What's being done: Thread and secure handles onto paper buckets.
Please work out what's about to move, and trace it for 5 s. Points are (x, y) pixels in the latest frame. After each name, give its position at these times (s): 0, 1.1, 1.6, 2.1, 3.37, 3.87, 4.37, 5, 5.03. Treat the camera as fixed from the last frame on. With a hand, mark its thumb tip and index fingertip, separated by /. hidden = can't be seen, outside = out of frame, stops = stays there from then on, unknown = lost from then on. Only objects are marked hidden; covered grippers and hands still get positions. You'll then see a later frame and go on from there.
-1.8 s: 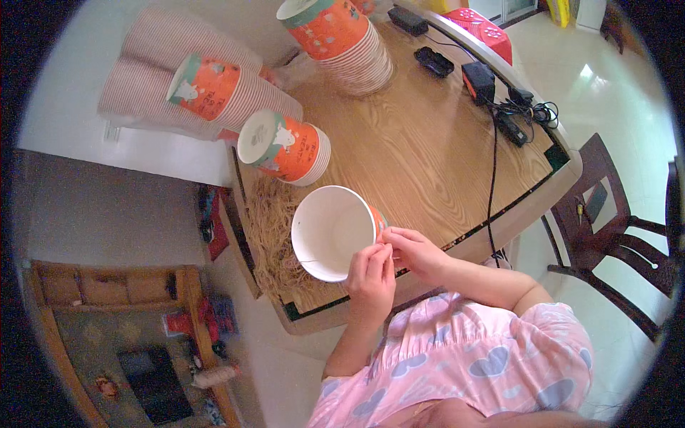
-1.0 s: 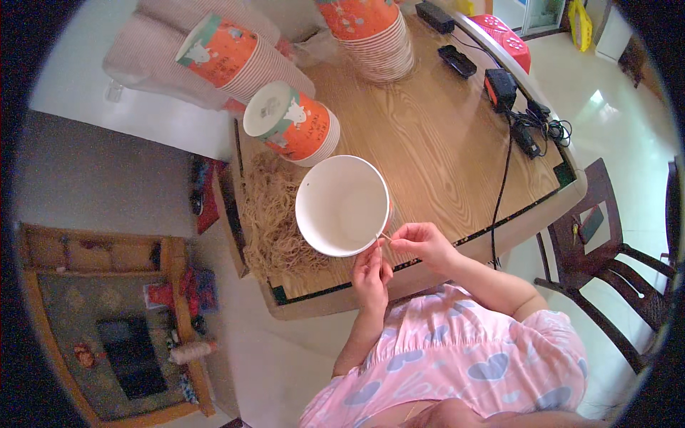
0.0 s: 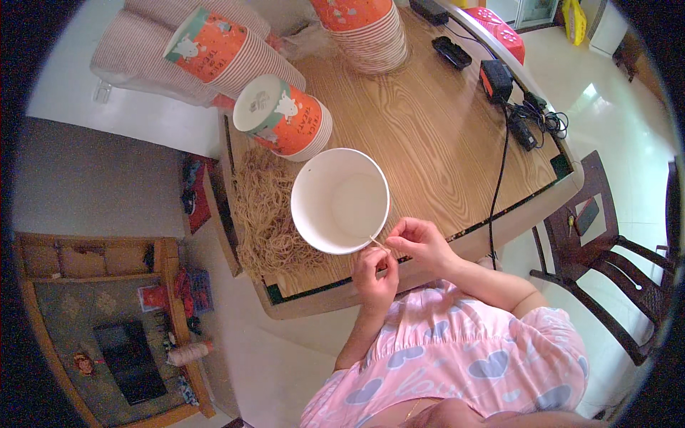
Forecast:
left hand: (391, 255)/(384, 252) (381, 244)/(377, 238) (377, 245)/(373, 240) (377, 246)/(374, 242) (375, 244)/(375, 243) (385, 248)/(384, 243) (381, 248)/(379, 242) (373, 242)/(372, 237) (372, 242)/(372, 237)

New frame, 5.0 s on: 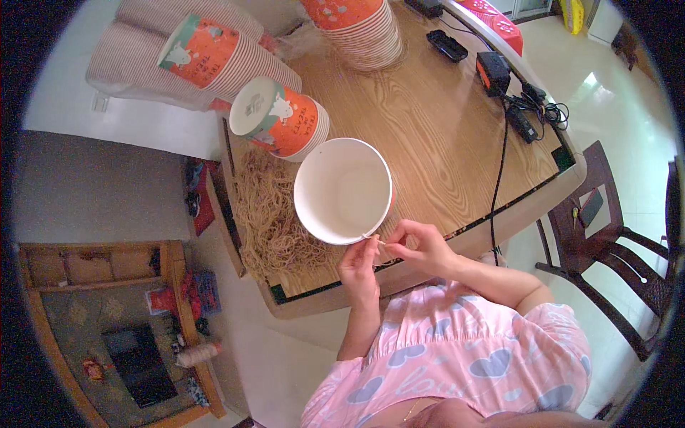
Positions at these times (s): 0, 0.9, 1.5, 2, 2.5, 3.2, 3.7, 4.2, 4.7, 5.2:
orange paper bucket with white interior: (344, 192) (344, 193) (344, 192) (344, 192) (341, 187) (339, 185) (339, 184) (341, 182) (347, 177) (347, 178)
piece of jute twine: (377, 242) (378, 243) (376, 243) (375, 243) (376, 259) (378, 250) (377, 251) (371, 255) stops
left hand: (372, 241)/(372, 236) (374, 244)/(371, 239) (380, 247)/(379, 242) (379, 249)/(378, 243) (358, 239)/(361, 234) (360, 230)/(365, 225) (356, 234)/(359, 229) stops
right hand: (391, 247)/(393, 246) (391, 247)/(393, 242) (391, 254)/(392, 247) (394, 257)/(396, 254) (395, 281)/(395, 275) (393, 261)/(393, 257) (391, 261)/(393, 257) (387, 269)/(389, 264) stops

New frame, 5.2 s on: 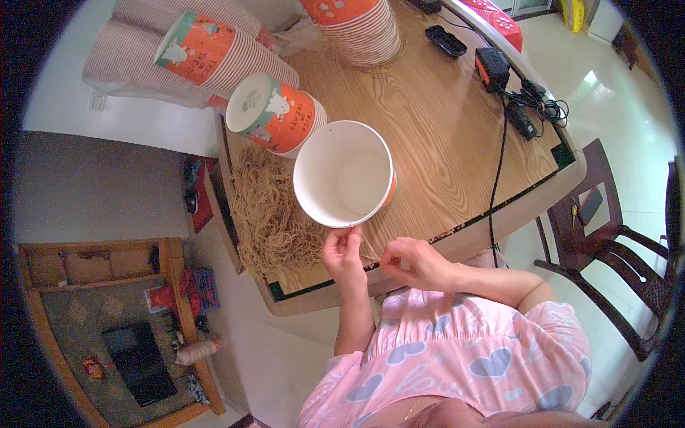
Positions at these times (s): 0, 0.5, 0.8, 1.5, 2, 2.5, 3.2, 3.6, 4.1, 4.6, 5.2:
orange paper bucket with white interior: (345, 174) (344, 169) (328, 170) (342, 147) (371, 139) (385, 190) (410, 201) (422, 212) (419, 202) (417, 191) (415, 186)
piece of jute twine: (369, 253) (368, 250) (370, 246) (351, 231) (430, 187) (467, 141) (417, 204) (451, 193) (437, 191) (422, 182) (410, 189)
left hand: (355, 229)/(352, 225) (346, 223)/(343, 222) (303, 226)/(299, 219) (283, 170)/(289, 164) (420, 186)/(414, 166) (356, 233)/(357, 230) (416, 270)/(421, 258) (423, 278)/(425, 267) (430, 261)/(415, 247) (422, 252)/(420, 243) (423, 245)/(421, 232)
right hand: (388, 269)/(389, 264) (389, 281)/(390, 276) (453, 285)/(445, 286) (437, 305)/(430, 300) (552, 262)/(546, 243) (626, 169)/(628, 146) (436, 257)/(430, 246) (455, 256)/(445, 242) (441, 256)/(441, 244) (434, 251)/(431, 240) (436, 246)/(432, 236)

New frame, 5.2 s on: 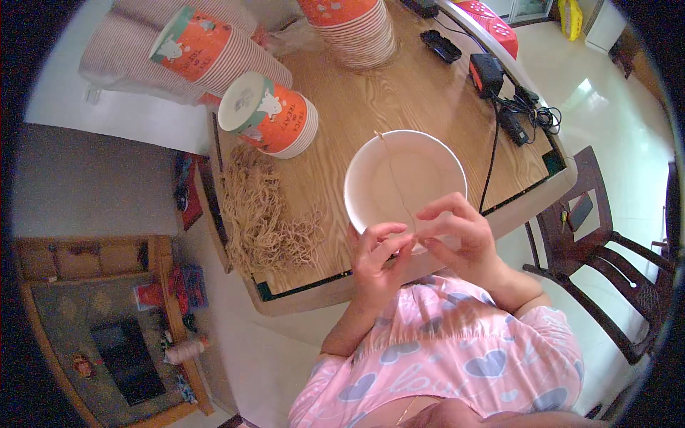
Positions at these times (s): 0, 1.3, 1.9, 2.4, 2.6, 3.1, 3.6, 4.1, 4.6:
orange paper bucket with white interior: (406, 188) (405, 190) (402, 192) (417, 214) (418, 214) (418, 213) (418, 213) (417, 212) (383, 188)
piece of jute twine: (400, 192) (407, 191) (401, 192) (413, 207) (412, 207) (412, 206) (412, 205) (412, 205) (385, 193)
left hand: (412, 247)/(410, 235) (414, 250)/(411, 243) (409, 249)/(403, 244) (421, 281)/(416, 274) (418, 281)/(416, 274) (419, 280)/(418, 273) (420, 279)/(417, 273) (419, 278)/(416, 272) (388, 249)/(390, 241)
right hand: (425, 249)/(421, 239) (419, 249)/(431, 243) (417, 252)/(415, 242) (442, 258)/(439, 247) (444, 267)/(438, 256) (438, 267)/(435, 259) (441, 266)/(435, 258) (436, 268)/(427, 258) (443, 240)/(442, 233)

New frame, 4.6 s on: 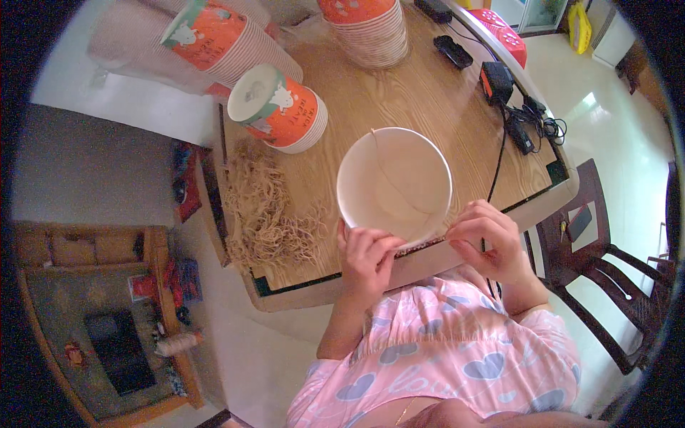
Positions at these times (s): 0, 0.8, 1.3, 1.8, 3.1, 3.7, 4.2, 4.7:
orange paper bucket with white interior: (394, 188) (381, 169) (376, 169) (364, 180) (381, 171) (379, 168) (383, 169) (385, 172)
piece of jute twine: (399, 193) (384, 171) (378, 162) (349, 217) (344, 209) (345, 207) (352, 213) (346, 210)
left hand: (395, 250)/(398, 242) (384, 221)/(398, 204) (394, 212)/(395, 205) (391, 247)/(388, 242) (394, 242)/(391, 237) (390, 233)/(387, 226) (393, 231)/(400, 228) (392, 237)/(395, 233)
right hand: (454, 243)/(453, 236) (407, 229)/(404, 229) (404, 230)/(399, 224) (403, 228)/(399, 227) (406, 229)/(401, 226) (405, 238)/(406, 234) (401, 242)/(400, 237) (402, 245)/(400, 235)

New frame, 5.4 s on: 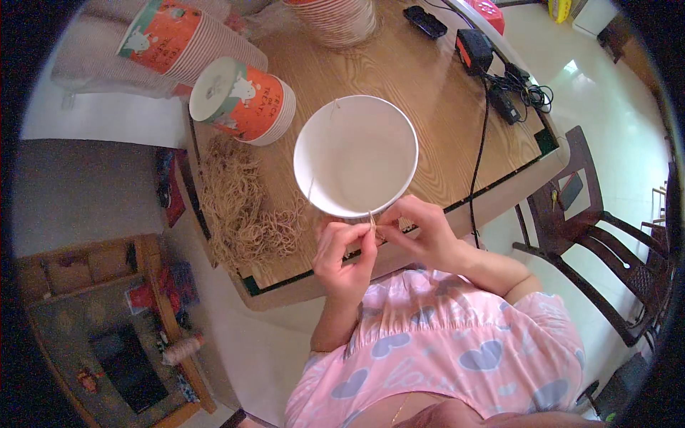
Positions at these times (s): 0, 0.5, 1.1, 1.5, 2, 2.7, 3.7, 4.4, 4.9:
orange paper bucket with white interior: (356, 156) (348, 168) (350, 168) (351, 167) (351, 165) (355, 157) stops
piece of jute twine: (310, 194) (330, 208) (333, 205) (330, 204) (330, 202) (332, 196) stops
left hand: (366, 228)/(364, 223) (379, 244)/(376, 238) (380, 243)/(381, 235) (379, 236)/(374, 227) (381, 235)/(376, 231) stops
right hand: (383, 233)/(388, 227) (387, 237)/(387, 228) (392, 232)/(394, 226) (393, 230)/(394, 223) (393, 232)/(399, 224) (399, 227)/(401, 215) (397, 231)/(397, 220) (396, 226)/(392, 217) (394, 227)/(395, 225)

